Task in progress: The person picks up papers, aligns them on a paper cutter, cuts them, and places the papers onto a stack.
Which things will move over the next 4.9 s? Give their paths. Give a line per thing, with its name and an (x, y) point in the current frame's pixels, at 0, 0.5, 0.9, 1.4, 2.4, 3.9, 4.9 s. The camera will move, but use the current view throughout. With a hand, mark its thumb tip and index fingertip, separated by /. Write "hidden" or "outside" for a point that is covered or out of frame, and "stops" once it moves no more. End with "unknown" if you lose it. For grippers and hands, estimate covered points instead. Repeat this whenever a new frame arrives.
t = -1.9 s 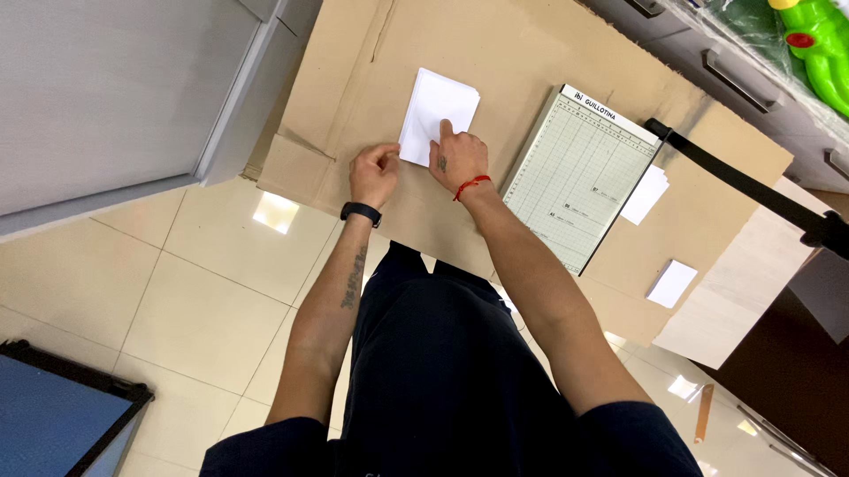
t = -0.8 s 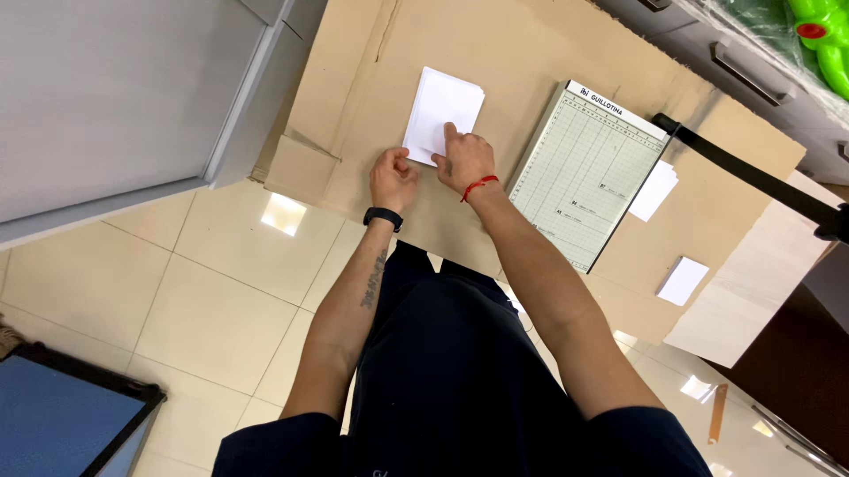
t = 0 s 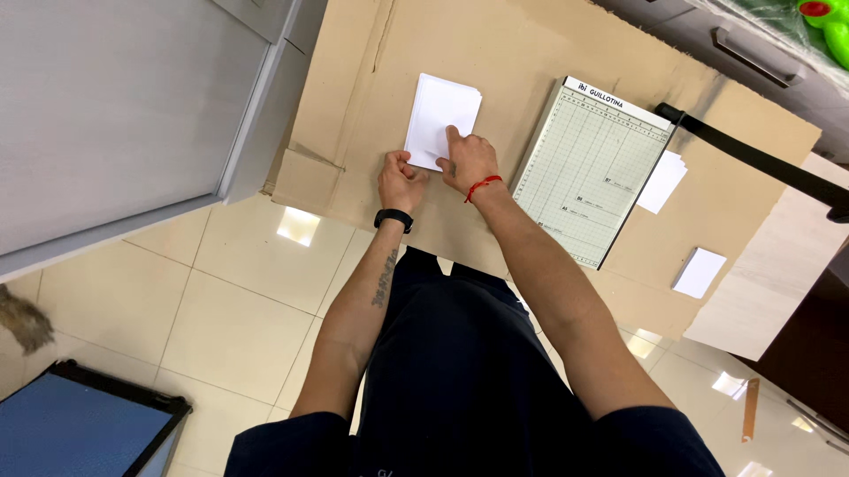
white paper sheets: (443, 123) (444, 121) (446, 122) (444, 122) (443, 130) (566, 252) (666, 178)
left hand: (425, 174)/(410, 159) (424, 171)/(412, 157) (418, 167)/(408, 156) (414, 161)/(419, 161) (416, 157)/(419, 157) (556, 217)/(548, 221) (643, 191)/(657, 168)
right hand: (439, 162)/(453, 142) (434, 174)/(449, 142) (441, 174)/(454, 143) (442, 173)/(453, 143) (452, 167)/(455, 150) (575, 249)/(585, 237) (664, 204)/(664, 204)

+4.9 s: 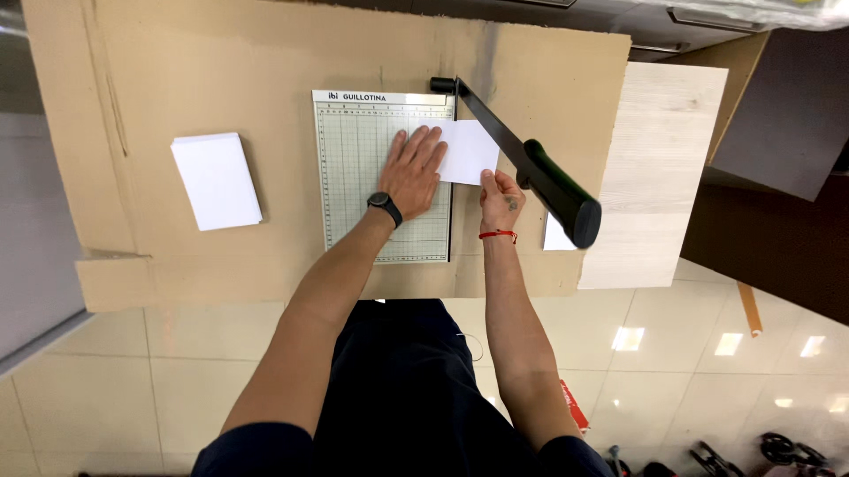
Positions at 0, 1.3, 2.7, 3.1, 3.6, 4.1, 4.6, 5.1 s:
black paper cutter blade arm: (520, 158) (520, 158) (468, 208) (468, 208) (467, 209) (458, 202) (536, 167) (499, 147)
white paper sheets: (452, 151) (455, 149) (453, 147) (453, 147) (455, 146) (461, 152) (451, 155) (443, 182)
left hand: (439, 171)/(446, 143) (449, 171)/(451, 142) (446, 169)/(449, 141) (447, 170)/(449, 141) (446, 170)/(449, 142) (452, 177)/(454, 151) (447, 174)/(453, 146) (449, 203)/(456, 177)
right hand: (486, 169)/(487, 169) (564, 158)/(554, 153) (453, 297)/(457, 323) (454, 297)/(457, 323) (450, 299)/(449, 324) (439, 308)/(444, 309) (528, 291)/(505, 241) (455, 197)/(457, 199)

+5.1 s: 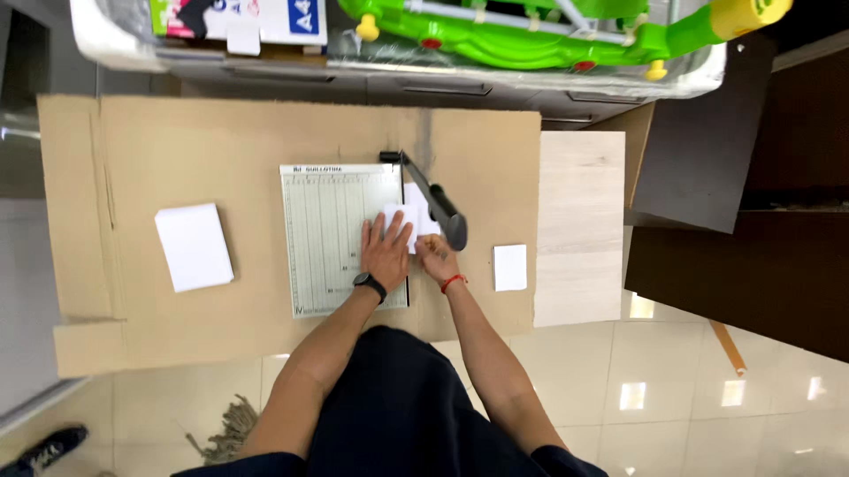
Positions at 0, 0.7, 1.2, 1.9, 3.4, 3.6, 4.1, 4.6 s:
white paper sheets: hidden (200, 236) (200, 236) (182, 236) (187, 244) (203, 249) (297, 279) (411, 242)
left hand: (407, 245)/(411, 223) (314, 302)/(303, 277) (215, 336)/(206, 323) (196, 330)/(190, 318) (184, 279)/(189, 274) (174, 285)/(180, 280) (258, 286)/(261, 287) (323, 247)/(324, 234)
right hand: (413, 241)/(415, 244) (363, 247)/(364, 251) (200, 289)/(184, 268) (193, 287)/(178, 255) (189, 294)/(173, 257) (193, 273)/(193, 253) (317, 282)/(320, 281) (429, 261)/(432, 259)

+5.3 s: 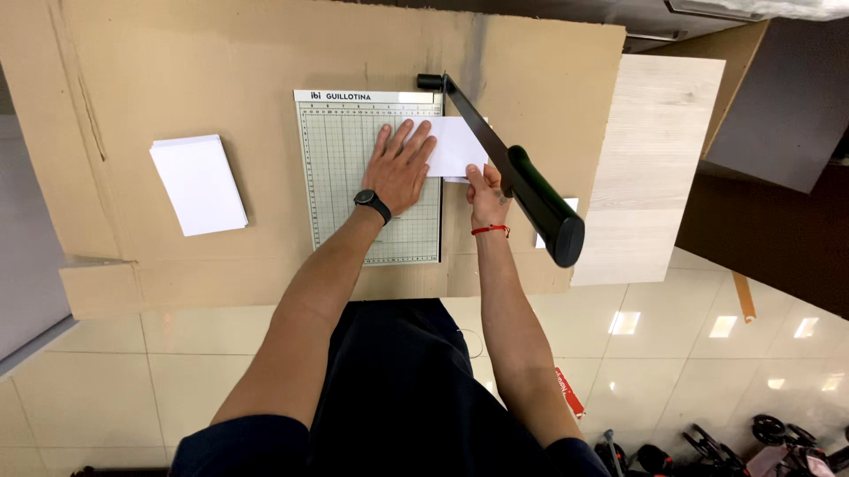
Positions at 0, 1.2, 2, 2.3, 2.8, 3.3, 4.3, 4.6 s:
black paper cutter blade arm: (504, 162) (504, 162) (449, 198) (442, 203) (499, 189) (480, 176) stops
white paper sheets: (444, 146) (450, 149) (457, 147) (452, 158) (440, 156) (434, 172) hidden hidden
bunch of small white paper pieces: (458, 179) (458, 179) (458, 179) (458, 179) (458, 179) (458, 179) (478, 264) (476, 284)
left hand: (429, 165)/(436, 137) (437, 167)/(444, 139) (443, 165)/(446, 137) (442, 174)/(444, 147) (442, 169)/(446, 139) (436, 190)/(444, 161) (476, 266)/(497, 243) (466, 269)/(497, 257)
right hand: (471, 165)/(473, 165) (552, 153)/(539, 144) (433, 303)/(437, 304) (430, 307)/(434, 308) (465, 268)/(469, 246) (447, 177)/(451, 183) (471, 287)/(467, 286) (480, 299)/(478, 305)

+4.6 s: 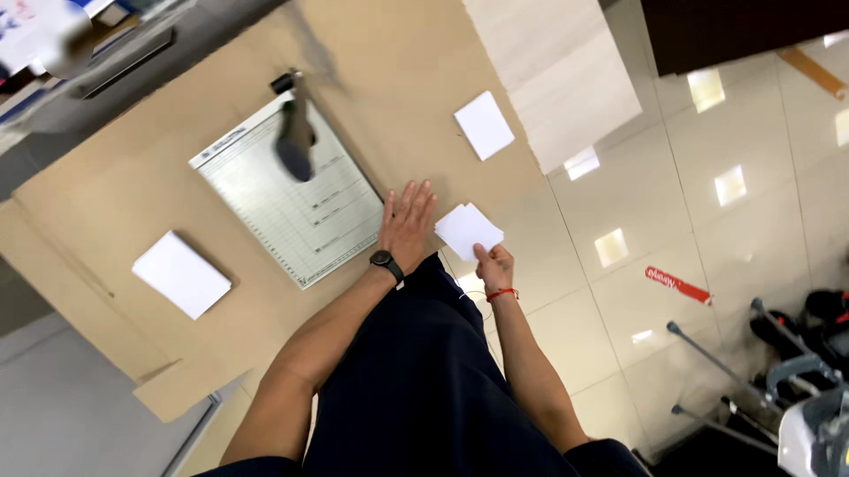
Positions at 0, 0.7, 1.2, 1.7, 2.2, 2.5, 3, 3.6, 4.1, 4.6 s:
bunch of small white paper pieces: (468, 231) (311, 232) (304, 236) (318, 235) (453, 175) (484, 129) (476, 134) stops
left hand: (423, 219)/(438, 192) (305, 230)/(303, 213) (291, 231)/(296, 219) (310, 244)/(315, 228) (370, 223)/(369, 206) (407, 215)/(407, 205) (368, 199)/(371, 202) (276, 311)/(276, 308) (234, 334)/(238, 330) (233, 333)/(236, 331)
right hand: (474, 241)/(476, 248) (334, 226)/(325, 215) (321, 219)/(312, 219) (331, 226)/(322, 222) (462, 190)/(462, 201) (493, 146)/(490, 152) (439, 225)/(443, 232) (234, 302)/(238, 290) (219, 301)/(192, 289) (213, 300)/(182, 285)

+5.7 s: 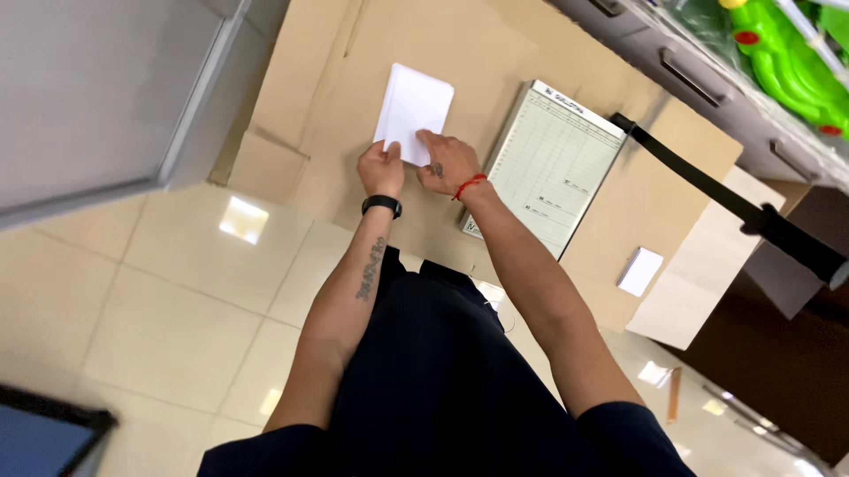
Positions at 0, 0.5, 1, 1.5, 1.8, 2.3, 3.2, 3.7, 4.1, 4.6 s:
black paper cutter blade arm: (739, 209) (739, 209) (739, 209) (739, 209) (739, 209) (739, 209) (739, 209) (739, 209) (822, 218) (580, 220)
white paper sheets: (415, 117) (496, 187) (565, 227) (555, 218) (566, 215) (605, 192) (607, 181) (618, 179) (618, 178) (621, 184)
left hand: (395, 141)/(394, 141) (466, 167)/(468, 167) (546, 205)/(556, 206) (537, 200)/(542, 201) (541, 201)/(539, 203) (587, 173)/(581, 164) (599, 188)/(609, 165) (604, 192)/(614, 169) (605, 191)/(613, 167) (606, 194)/(617, 174)
right hand: (428, 168)/(420, 135) (525, 189)/(531, 179) (583, 239)/(588, 234) (569, 233)/(565, 230) (582, 235)/(579, 234) (613, 213)/(612, 212) (609, 206)/(608, 206) (644, 229)/(634, 225) (843, 312)/(790, 265) (540, 296)/(539, 302)

